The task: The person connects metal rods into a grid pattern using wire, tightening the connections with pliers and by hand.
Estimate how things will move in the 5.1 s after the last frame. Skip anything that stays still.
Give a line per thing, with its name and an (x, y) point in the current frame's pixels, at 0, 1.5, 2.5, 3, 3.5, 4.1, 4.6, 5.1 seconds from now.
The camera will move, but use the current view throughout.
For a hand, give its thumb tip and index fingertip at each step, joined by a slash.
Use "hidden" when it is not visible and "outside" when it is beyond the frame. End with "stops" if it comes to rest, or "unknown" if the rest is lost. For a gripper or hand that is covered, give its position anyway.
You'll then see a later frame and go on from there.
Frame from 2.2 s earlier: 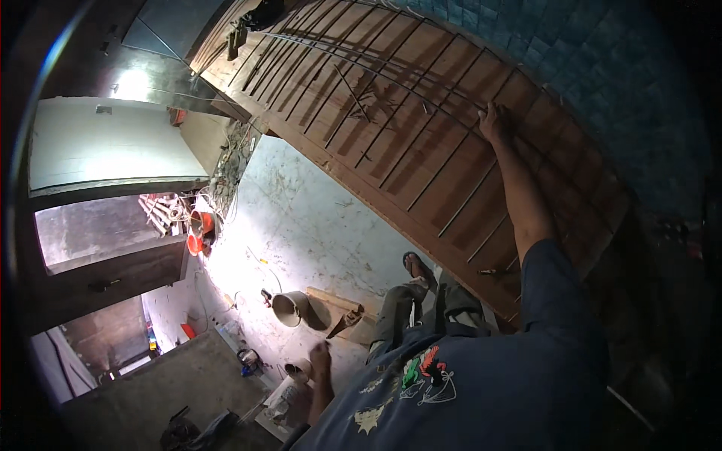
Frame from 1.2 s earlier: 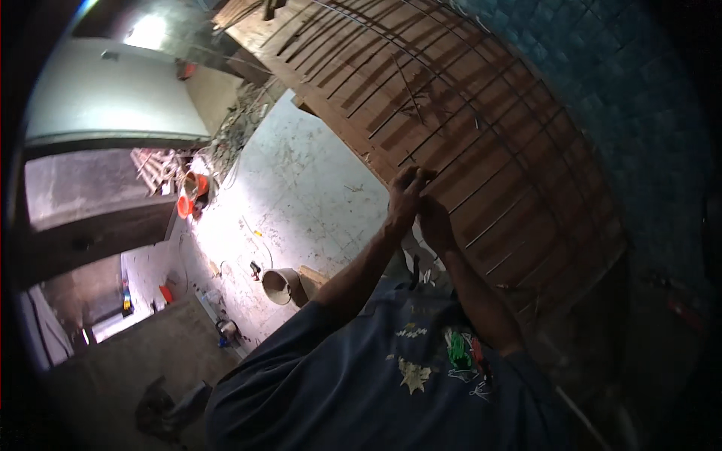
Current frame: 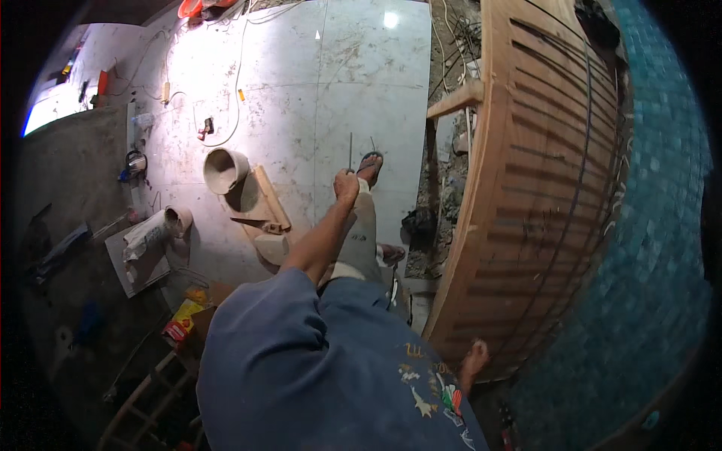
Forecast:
short piece of tie wire: (350, 154) hidden hidden (547, 261) (549, 263) (541, 262) (540, 271) (538, 281)
left hand: (350, 174)/(352, 171) (512, 250)/(509, 247) (535, 229)/(534, 231) (545, 255)/(544, 257) (549, 260)/(560, 262) (537, 251)/(545, 251) (545, 249)/(552, 251) (489, 277)/(495, 276)
right hand: (477, 344)/(471, 343) (479, 338)/(479, 334) (532, 255)/(527, 256) (535, 260)/(532, 259) (529, 267)/(529, 269) (535, 272)/(535, 273) (480, 347)/(477, 346) (435, 372)/(438, 371)

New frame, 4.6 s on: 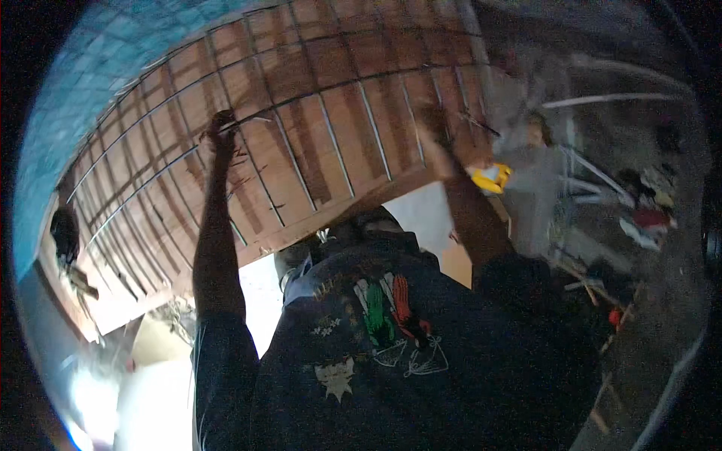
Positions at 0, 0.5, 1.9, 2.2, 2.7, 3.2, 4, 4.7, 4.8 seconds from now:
metal pliers: (476, 122) (476, 122) (284, 95) (283, 97) (277, 89) (284, 86) (266, 78) (277, 100) (278, 111)
left hand: (234, 126)/(231, 113) (300, 186)/(295, 178) (257, 109)/(263, 100) (266, 105)/(269, 101) (261, 97)/(267, 95) (253, 103)/(251, 100) (238, 96)/(243, 91) (252, 117)/(247, 104) (254, 121)/(253, 108)
right hand: (414, 99)/(417, 97) (475, 127)/(474, 118) (238, 102)/(242, 100) (233, 108)/(236, 102) (255, 107)/(235, 98) (250, 105)/(248, 95) (239, 87)/(233, 81) (253, 119)/(277, 120) (264, 131)/(291, 135)

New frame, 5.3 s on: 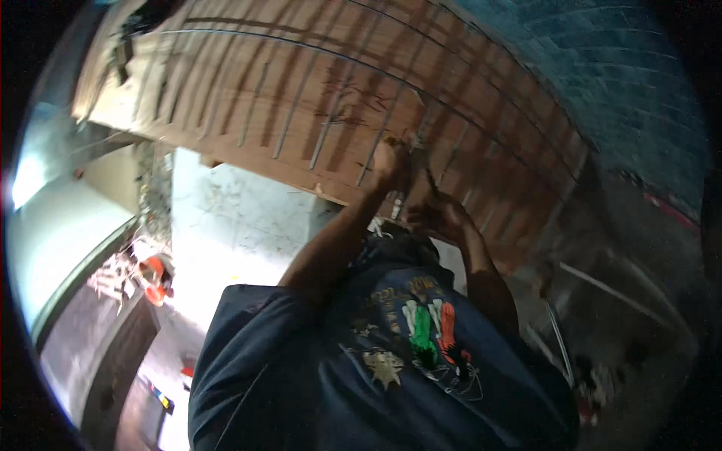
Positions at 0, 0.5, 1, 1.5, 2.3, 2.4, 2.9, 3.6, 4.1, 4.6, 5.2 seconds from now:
metal pliers: (415, 167) (444, 180) (455, 189) (457, 194) (457, 194) (457, 194) (457, 194) (457, 194) (457, 194) (457, 194) (451, 187)
short piece of tie wire: hidden (440, 210) hidden hidden hidden hidden (513, 151) (508, 145) stops
left hand: (401, 145)/(399, 145) (414, 199)/(410, 199) (436, 215)/(436, 216) (463, 131)/(468, 126) (480, 123)/(476, 110) (482, 125)/(478, 112) (495, 148)/(501, 146) (500, 139)/(502, 137) (485, 150)/(479, 145) (480, 150)/(474, 144) (453, 141)/(449, 141)
right hand: (433, 194)/(423, 200) (449, 196)/(445, 194) (466, 226)/(462, 224) (494, 186)/(495, 187) (490, 144)/(487, 148) (489, 143)/(488, 147) (501, 145)/(503, 142) (489, 151)/(489, 150) (504, 141)/(504, 136) (501, 137)/(505, 141) (448, 193)/(464, 178)

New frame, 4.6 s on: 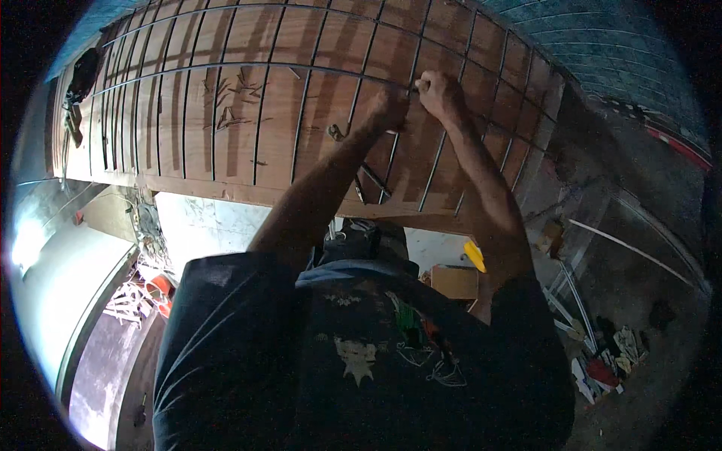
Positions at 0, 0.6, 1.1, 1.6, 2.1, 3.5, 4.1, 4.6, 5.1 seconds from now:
metal pliers: (361, 168) (350, 162) (348, 156) (411, 121) (416, 110) (431, 107) (432, 118) (413, 123) (252, 177)
left hand: (406, 106)/(399, 101) (359, 106)/(358, 107) (346, 153)/(346, 158) (411, 124)/(422, 132) (441, 120)/(448, 120) (438, 85)/(448, 90) (432, 88)/(454, 94) (413, 119)/(432, 132) (241, 219)/(246, 224)
right hand: (417, 82)/(427, 87) (356, 168)/(376, 146) (371, 172)/(377, 159) (452, 123)/(455, 119) (448, 112)/(453, 104) (463, 130)/(472, 130) (458, 135)/(460, 130) (457, 125)/(453, 128) (288, 182)/(300, 169)

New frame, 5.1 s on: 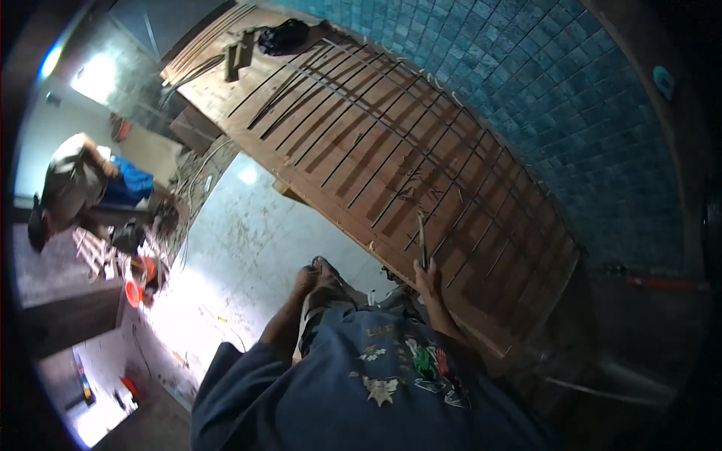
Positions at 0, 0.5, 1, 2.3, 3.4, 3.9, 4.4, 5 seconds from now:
metal pliers: (423, 242) (405, 217) (394, 205) stops
left hand: (318, 269)/(315, 275) (222, 281)/(224, 281) (281, 322)/(280, 323) (280, 296)/(279, 298) (285, 301)/(284, 303) stops
right hand: (418, 262)/(425, 259) (407, 239)/(422, 225) (420, 141)/(432, 123) (435, 95)/(434, 76) (448, 95)/(447, 79) (451, 95)/(448, 80) (451, 95)/(454, 81) (447, 100)/(455, 95)

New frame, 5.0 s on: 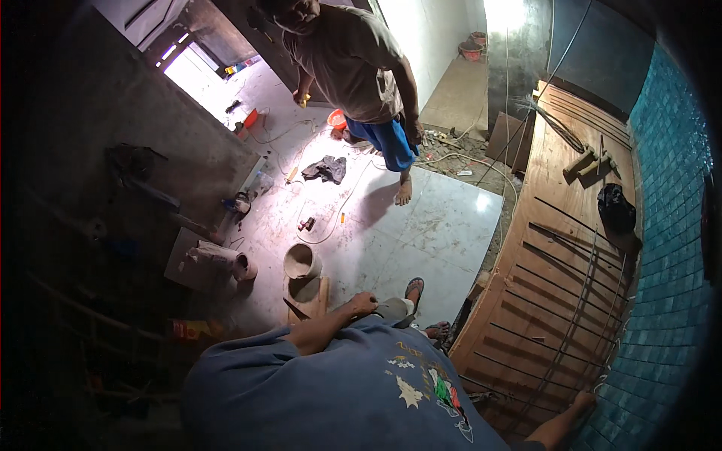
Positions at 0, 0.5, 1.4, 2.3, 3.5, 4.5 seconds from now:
left hand: (380, 307)/(377, 305) (546, 296)/(547, 251) (369, 302)/(366, 298) (380, 308)/(379, 303) (324, 315)/(325, 314) (355, 306)/(357, 304)
right hand: (585, 393)/(591, 398) (587, 394)/(591, 398) (589, 395)/(596, 403) (582, 397)/(593, 400) (586, 386)/(593, 396) (580, 376)/(590, 377)

